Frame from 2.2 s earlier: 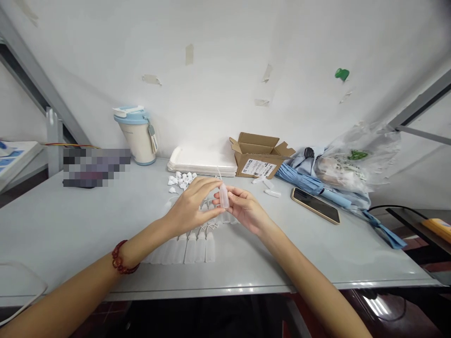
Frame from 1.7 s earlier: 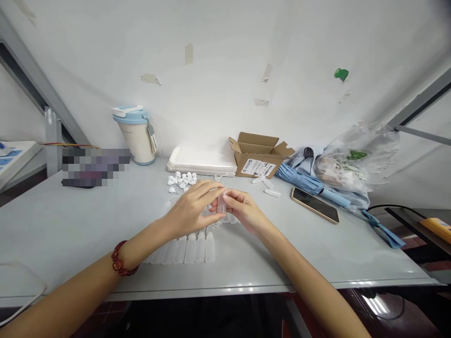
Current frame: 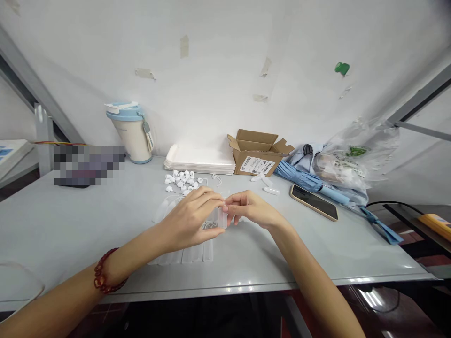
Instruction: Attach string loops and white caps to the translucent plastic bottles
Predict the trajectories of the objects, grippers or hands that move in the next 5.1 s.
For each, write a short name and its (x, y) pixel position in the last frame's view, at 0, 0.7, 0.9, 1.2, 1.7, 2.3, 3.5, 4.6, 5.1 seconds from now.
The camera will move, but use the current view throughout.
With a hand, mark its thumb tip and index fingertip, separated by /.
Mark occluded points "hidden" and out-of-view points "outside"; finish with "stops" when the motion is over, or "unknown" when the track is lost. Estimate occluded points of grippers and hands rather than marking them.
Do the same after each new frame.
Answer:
translucent plastic bottle: (222, 218) (220, 247) (220, 248) stops
left hand: (221, 224)/(227, 211) (223, 262)/(222, 245) (222, 264)/(221, 246) (219, 261)/(216, 246) (218, 259)/(216, 242) (218, 266)/(215, 244) (216, 261)/(212, 242) (211, 210)/(210, 215) (205, 175)/(213, 179)
right hand: (222, 209)/(221, 215) (225, 244)/(230, 251) (224, 247)/(229, 253) (224, 245)/(228, 252) (224, 246)/(228, 253) (224, 246)/(227, 252) (223, 246)/(227, 252) (240, 207)/(240, 213) (274, 194)/(262, 187)

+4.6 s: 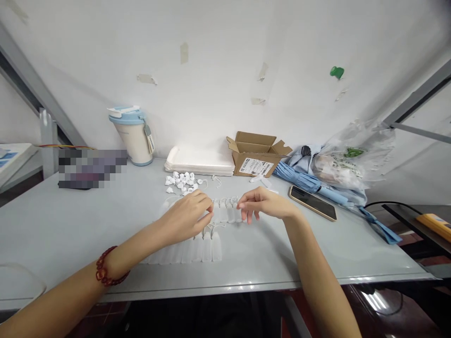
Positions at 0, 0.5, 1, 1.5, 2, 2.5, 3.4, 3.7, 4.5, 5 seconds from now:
translucent plastic bottle: (271, 192) (270, 190) (268, 189) (241, 189) (223, 198) (220, 198) (217, 203) (220, 204) (224, 217) (227, 253)
white cap with string loop: hidden (211, 178) (213, 178) (197, 183) (207, 192) (210, 194) (212, 197) (218, 195) hidden hidden
left hand: (211, 211)/(210, 216) (205, 176)/(213, 180) (209, 181)/(217, 183) (199, 182)/(203, 182) (214, 196)/(213, 198) (214, 197)/(212, 193) (216, 203)/(213, 202) (217, 199)/(214, 199) (222, 227)/(228, 209) (226, 269)/(230, 247)
right hand: (239, 207)/(240, 213) (273, 195)/(261, 188) (276, 195)/(266, 189) (241, 194)/(236, 186) (222, 203)/(217, 195) (222, 204)/(217, 194) (215, 208)/(214, 200) (220, 198)/(216, 197) (226, 208)/(224, 213) (234, 240)/(234, 248)

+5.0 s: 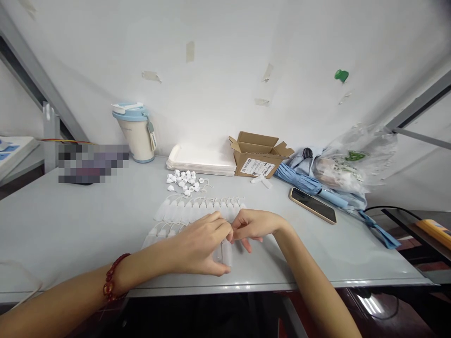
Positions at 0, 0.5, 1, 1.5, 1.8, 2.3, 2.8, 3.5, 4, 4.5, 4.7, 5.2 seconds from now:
translucent plastic bottle: (257, 179) (257, 179) (257, 179) (257, 179) (256, 180) (256, 183) (246, 187) (223, 194) (224, 191) (223, 191) (224, 194) (223, 195)
white cap with string loop: hidden hidden (204, 181) (204, 183) (203, 184) (203, 184) (201, 182) (217, 188) (219, 184) (220, 185) (222, 188) (223, 188)
left hand: (226, 268)/(230, 246) (225, 260)/(225, 243) (227, 263)/(225, 242) (196, 192)/(206, 193) (192, 194)/(205, 197) (190, 188)/(207, 185) (193, 186)/(209, 179) (209, 199)/(225, 191) (206, 196)/(223, 188) (206, 198)/(224, 190) (208, 202)/(225, 194) (212, 198)/(223, 187)
right hand: (234, 239)/(234, 248) (234, 242)/(235, 248) (232, 240)/(236, 246) (264, 185)/(258, 179) (266, 189)/(256, 177) (264, 189)/(252, 182) (259, 185)/(252, 178) (225, 202)/(219, 191) (227, 198)/(221, 184) stops

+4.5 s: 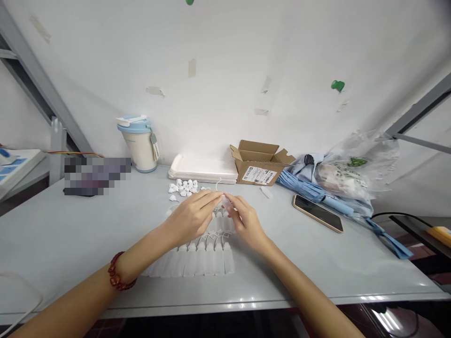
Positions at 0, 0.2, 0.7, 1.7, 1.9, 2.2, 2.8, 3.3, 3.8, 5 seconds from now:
translucent plastic bottle: (225, 203) (226, 205) (226, 207) (223, 212) (225, 220) (231, 240) (240, 263) (239, 262) (238, 262) (237, 258)
white cap with string loop: (222, 195) (224, 198) (225, 198) (225, 202) (226, 208) hidden hidden hidden hidden (234, 245)
left hand: (208, 209)/(226, 200) (211, 212)/(228, 204) (214, 209)/(226, 197) (221, 219)/(228, 205) (224, 225)/(230, 213) (230, 250)/(236, 234) (241, 281)/(240, 260) (240, 275)/(237, 259) (239, 274)/(237, 255) (197, 194)/(209, 196)
right hand: (230, 208)/(221, 194) (229, 207)/(223, 195) (227, 207)/(224, 196) (224, 212)/(228, 204) (224, 215)/(228, 210) (231, 232)/(234, 231) (240, 259)/(249, 259) (239, 259)/(247, 260) (238, 256)/(246, 259) (269, 197)/(262, 188)

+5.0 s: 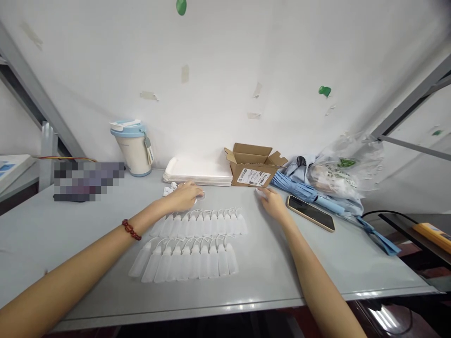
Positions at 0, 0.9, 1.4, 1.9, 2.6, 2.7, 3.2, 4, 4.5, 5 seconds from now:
translucent plastic bottle: (261, 193) (210, 197) (207, 207) (210, 205) (233, 197) (233, 196) (228, 198) (224, 201) (217, 207) (217, 207)
white string loop: hidden (195, 191) (197, 195) (201, 198) (223, 186) (222, 185) (218, 189) (215, 191) hidden hidden
small white cap: hidden hidden hidden hidden hidden (203, 195) (206, 199) (206, 194) (207, 203) (209, 207)
left hand: (193, 197)/(204, 200) (201, 192)/(201, 193) (206, 196)/(208, 198) (210, 205)/(213, 207) (202, 194)/(198, 200) (202, 195)/(199, 202) (204, 199)/(207, 202) (211, 193)/(205, 197) (214, 207)/(208, 206) (211, 206)/(211, 209)
right hand: (264, 199)/(257, 190) (211, 203)/(209, 195) (211, 211)/(209, 198) (214, 213)/(205, 199) (232, 197)/(228, 188) (230, 198)/(227, 189) (227, 201)/(223, 193) (221, 201)/(218, 197) (217, 213)/(209, 203) (219, 211)/(208, 206)

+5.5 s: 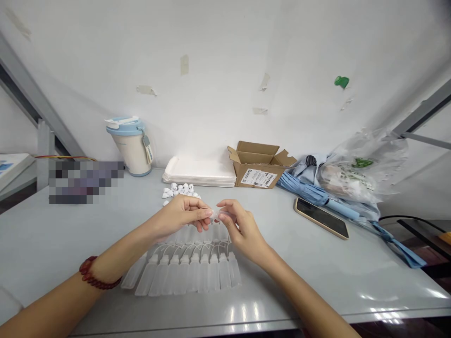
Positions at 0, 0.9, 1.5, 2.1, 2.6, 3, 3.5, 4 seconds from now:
left hand: (214, 212)/(213, 221) (214, 224)/(216, 226) (211, 212)/(214, 211) (213, 207)/(208, 225) (214, 210)/(213, 222) (211, 202)/(203, 224) (214, 208)/(209, 226) (217, 217)/(211, 234)
right hand: (221, 215)/(216, 209) (219, 209)/(219, 214) (224, 208)/(218, 209) (225, 210)/(219, 208) (227, 204)/(222, 211) (222, 214)/(219, 209) (225, 210)/(219, 208) (229, 206)/(223, 215)

